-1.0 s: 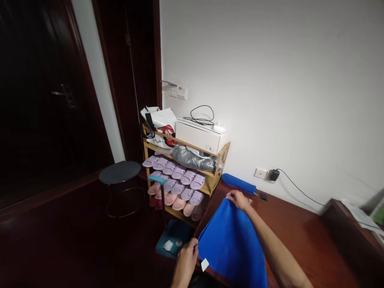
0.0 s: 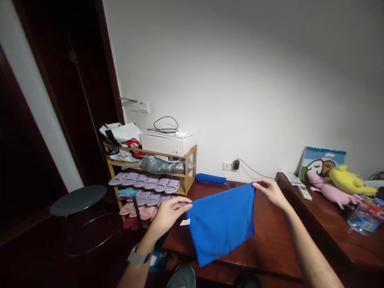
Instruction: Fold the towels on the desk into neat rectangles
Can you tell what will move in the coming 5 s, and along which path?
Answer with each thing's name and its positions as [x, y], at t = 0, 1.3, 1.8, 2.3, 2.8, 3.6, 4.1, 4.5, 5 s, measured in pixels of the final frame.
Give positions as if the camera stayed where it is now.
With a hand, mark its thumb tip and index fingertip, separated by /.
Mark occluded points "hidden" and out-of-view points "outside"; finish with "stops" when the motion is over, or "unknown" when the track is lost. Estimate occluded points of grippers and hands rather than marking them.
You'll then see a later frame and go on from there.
blue towel: [222, 222] [225, 232] [227, 231] [226, 236] [224, 235] [225, 237] [225, 233] stops
left hand: [192, 205]/[190, 203] [221, 213]/[221, 206] [218, 219]/[219, 212] [219, 220]/[219, 212] [225, 216]/[227, 208] [225, 215]/[224, 207] [215, 210]/[214, 203] [221, 213]/[219, 205] [217, 210]/[216, 201]
right hand: [253, 184]/[252, 184] [230, 211]/[231, 204] [234, 223]/[236, 215] [236, 226]/[241, 218] [228, 215]/[228, 209] [226, 217]/[227, 209] [243, 213]/[245, 206] [230, 215]/[231, 208] [236, 211]/[238, 205]

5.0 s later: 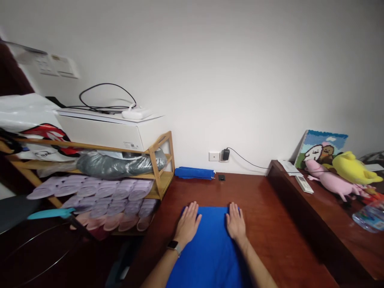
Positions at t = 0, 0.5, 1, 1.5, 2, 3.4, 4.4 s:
left hand: [201, 217]/[201, 204] [196, 215]/[192, 205] [212, 223]/[212, 211] [195, 216]/[193, 205] [190, 241]/[188, 224] [209, 244]/[209, 227] [195, 215]/[191, 205]
right hand: [225, 215]/[228, 205] [232, 215]/[235, 206] [213, 218]/[214, 207] [232, 214]/[235, 206] [233, 238]/[237, 226] [214, 238]/[217, 224] [229, 215]/[232, 206]

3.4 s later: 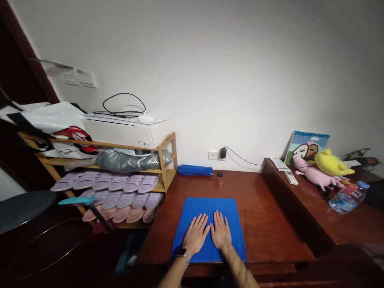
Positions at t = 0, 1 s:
left hand: [209, 226]/[209, 214] [197, 205]/[193, 197]
right hand: [213, 222]/[215, 212] [226, 205]/[229, 198]

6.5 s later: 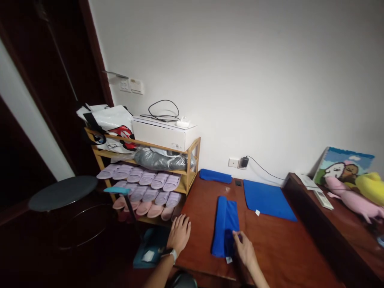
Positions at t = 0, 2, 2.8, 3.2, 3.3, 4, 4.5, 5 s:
blue towel: hidden [232, 252] [240, 252] [242, 247] [241, 248] [239, 246] [234, 242] [235, 246]

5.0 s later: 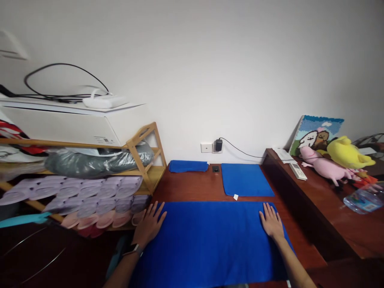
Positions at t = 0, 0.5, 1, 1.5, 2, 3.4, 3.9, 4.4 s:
left hand: [163, 215]/[163, 204] [215, 215]/[216, 203] [163, 213]/[164, 203] [200, 213]/[201, 201] [166, 211]/[166, 201] unknown
right hand: [261, 213]/[265, 204] [210, 216]/[209, 203] [263, 210]/[266, 202] [223, 211]/[224, 200] [260, 208]/[263, 200] [265, 207]/[267, 201] [215, 232]/[215, 217] [261, 226]/[264, 215]

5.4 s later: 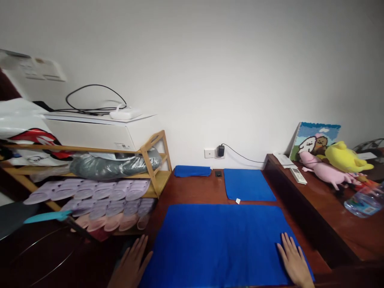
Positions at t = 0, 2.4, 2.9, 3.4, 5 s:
blue towel: [223, 243] [206, 242] [172, 257] [172, 255] [230, 245]
left hand: [148, 255]/[157, 243] [260, 256]/[256, 257] [138, 287]/outside outside [199, 272]/[196, 269]

